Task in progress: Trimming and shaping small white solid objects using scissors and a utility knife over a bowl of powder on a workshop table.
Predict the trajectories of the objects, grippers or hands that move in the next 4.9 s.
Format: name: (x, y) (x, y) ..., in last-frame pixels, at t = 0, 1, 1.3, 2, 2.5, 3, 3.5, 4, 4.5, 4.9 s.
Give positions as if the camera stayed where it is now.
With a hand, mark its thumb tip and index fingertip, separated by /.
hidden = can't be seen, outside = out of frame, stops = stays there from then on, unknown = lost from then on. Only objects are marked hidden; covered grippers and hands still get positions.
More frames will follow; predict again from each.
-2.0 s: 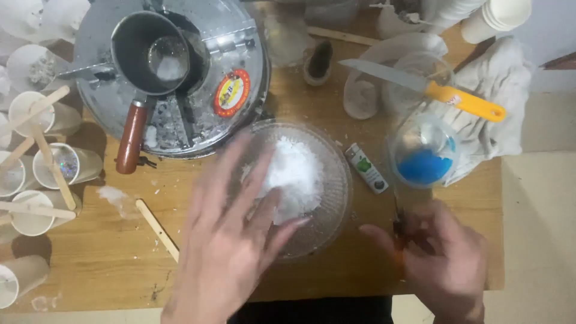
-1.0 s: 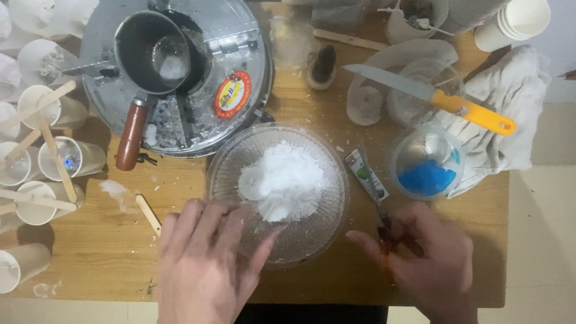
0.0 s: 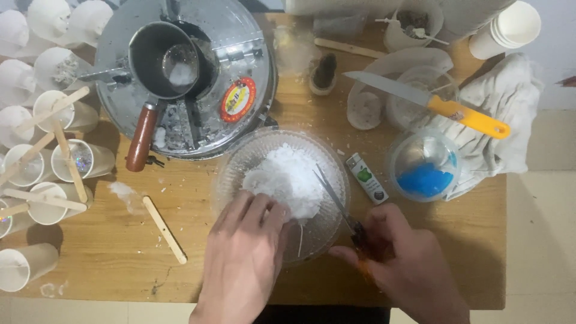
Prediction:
orange-handled scissors: (357, 232) (342, 270) (345, 260) (326, 271) (328, 257) (332, 257) (330, 256) (334, 251) (327, 254) (320, 260)
white wax piece with wick: (286, 211) (302, 214) (299, 203) (280, 202) (288, 197) (290, 196) (289, 189) (292, 189) (286, 194) (276, 201)
left hand: (282, 220)/(282, 217) (293, 228)/(284, 209) (296, 218)/(292, 199) (257, 138)/(308, 182) (284, 147)/(307, 148) (250, 137)/(307, 187) (251, 133)/(308, 180) (265, 140)/(323, 192) (285, 148)/(307, 180) (279, 156)/(293, 185)
right hand: (337, 258)/(368, 235) (308, 306)/(342, 276) (315, 271)/(377, 285) (298, 286)/(356, 293) (296, 276)/(358, 281) (306, 269)/(357, 281) (302, 268)/(356, 282) (308, 256)/(354, 277) (311, 261)/(350, 284) (289, 282)/(335, 288)

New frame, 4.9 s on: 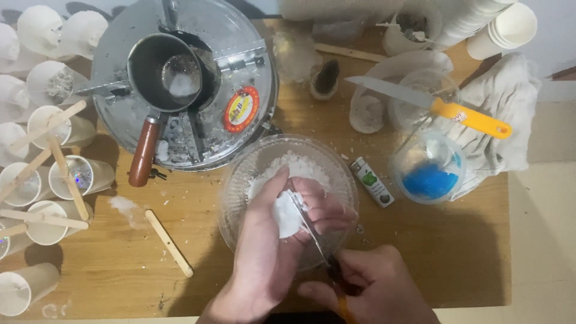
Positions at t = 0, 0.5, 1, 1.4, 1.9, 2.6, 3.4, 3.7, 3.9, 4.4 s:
orange-handled scissors: (331, 268) (360, 267) (360, 241) (366, 238) (369, 238) (380, 256) (373, 254) (377, 262) (379, 273) (384, 274)
white wax piece with wick: (287, 214) (271, 215) (270, 221) (274, 215) (273, 214) (269, 212) (279, 213) (273, 214) (272, 215) (262, 218)
left hand: (287, 167)/(304, 198) (269, 168)/(320, 162) (274, 174)/(325, 170) (278, 165)/(329, 163) (276, 164)/(328, 159) (265, 161)/(318, 155) (274, 165)/(325, 156) (269, 164)/(320, 155) (265, 164)/(315, 158) (254, 168)/(301, 162)
right hand: (301, 292)/(348, 297) (327, 289)/(384, 295) (364, 257)/(398, 268) (367, 253)/(399, 263) (390, 245)/(410, 269) (351, 289)/(416, 278) (345, 284)/(396, 281) (347, 294)/(408, 285) (351, 306)/(416, 287) (381, 302)/(385, 273)

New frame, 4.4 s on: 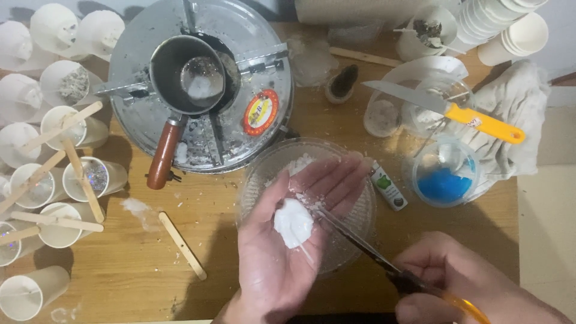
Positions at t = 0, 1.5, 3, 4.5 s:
orange-handled scissors: (400, 277) (390, 281) (393, 278) (398, 296)
white wax piece with wick: (292, 222) (289, 222) (288, 216) (289, 240)
left hand: (284, 172)/(331, 167) (279, 171)/(325, 168) (278, 167)/(322, 157) (296, 219)/(301, 147)
right hand: (398, 305)/(400, 276) (383, 304)/(421, 304) (409, 300)/(395, 280) (380, 323)/(428, 310)

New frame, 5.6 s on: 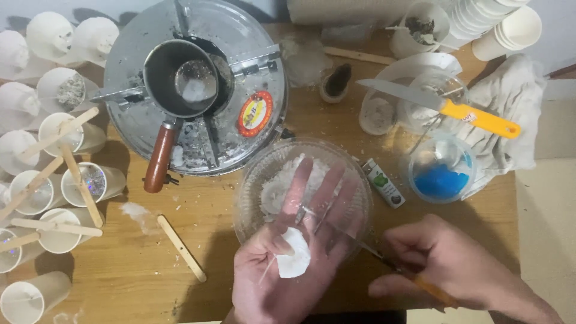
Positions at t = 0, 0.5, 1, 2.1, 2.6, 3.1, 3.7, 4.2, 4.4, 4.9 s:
orange-handled scissors: (389, 261) (395, 261) (391, 242) (377, 272) (378, 259) (358, 274) (347, 270) stops
white wax piece with wick: (292, 254) (294, 253) (300, 255) (305, 240) (328, 204) (315, 212) (308, 217) (297, 212) (301, 214) (302, 220)
left hand: (291, 242)/(311, 163) (291, 245)/(312, 164) (304, 255)/(346, 185) (307, 180)/(364, 178) (322, 230)/(313, 205) (306, 214)/(303, 234) (295, 223)/(290, 243) (277, 215)/(279, 243) (281, 216)/(279, 247) (290, 227)/(290, 232)
right hand: (369, 291)/(427, 262) (372, 289)/(426, 270) (365, 263)/(415, 258) (354, 306)/(409, 281) (350, 279)/(409, 281) (328, 294)/(386, 290) (327, 276)/(362, 285) (316, 303)/(370, 298) (313, 309)/(371, 294) (321, 287)/(358, 282)

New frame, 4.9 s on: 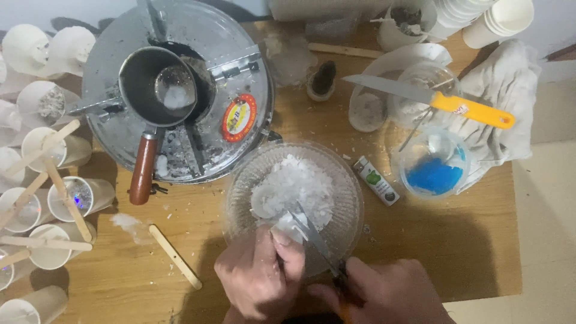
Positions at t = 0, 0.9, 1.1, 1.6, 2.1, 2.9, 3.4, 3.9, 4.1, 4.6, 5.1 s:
orange-handled scissors: (339, 274) (334, 278) (334, 276) (332, 280) (327, 276) (357, 252) (469, 224) (440, 198) (450, 193) (447, 166) (423, 173)
white wax piece with wick: (290, 226) (279, 223) (284, 223) (283, 216) (280, 211) (275, 225) (256, 215) (300, 183) (306, 158) (297, 170) (287, 178)
left hand: (278, 235)/(279, 238) (257, 226)/(259, 257) (268, 230)/(268, 250) (272, 223)/(268, 248) (267, 221)/(265, 243) (247, 246)/(282, 253) (230, 218)/(235, 252) (277, 188)/(295, 207) (284, 159)/(285, 193) (286, 175)/(308, 170) (259, 182)/(288, 174)
right hand: (316, 290)/(353, 283) (307, 316)/(359, 303) (309, 309)/(354, 302) (308, 297)/(350, 301) (300, 298)/(344, 299) (340, 265)/(393, 276) (441, 253)/(512, 255) (456, 222)/(461, 191) (480, 208)/(476, 181) (492, 174)/(468, 157) (447, 96)/(433, 93)

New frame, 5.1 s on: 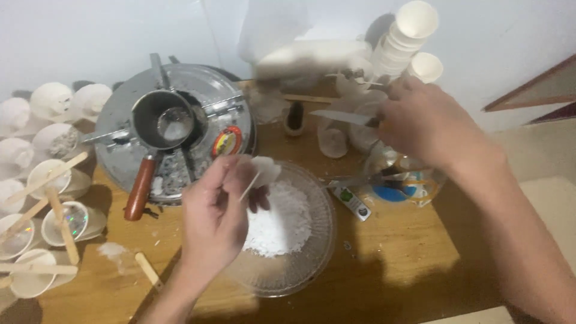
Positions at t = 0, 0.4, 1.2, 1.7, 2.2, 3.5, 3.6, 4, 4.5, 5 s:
yellow-handled knife: (378, 122) (382, 102) (311, 198) (314, 201) (317, 206) (318, 222) (318, 222) (311, 215) (313, 218) (324, 229)
white wax piece with wick: (264, 170) (266, 167) (275, 184) (281, 204) (280, 211) (283, 203) (282, 203) (287, 218) (289, 223) (285, 215)
left hand: (240, 169)/(265, 171) (256, 166)/(280, 183) (267, 199)/(261, 196) (278, 213)/(270, 213) (281, 210)/(263, 214) (287, 216)/(267, 209) (285, 211)/(267, 211) (288, 221)/(269, 217) (282, 281)/(279, 216) (279, 257)/(282, 216)
right hand: (385, 116)/(379, 118) (378, 113)/(388, 117) (302, 203)/(291, 151) (302, 213)/(290, 168) (308, 218)/(291, 171) (306, 230)/(291, 173) (306, 230)/(291, 172) (309, 223)/(288, 177) (308, 224)/(285, 182) (311, 233)/(282, 184)

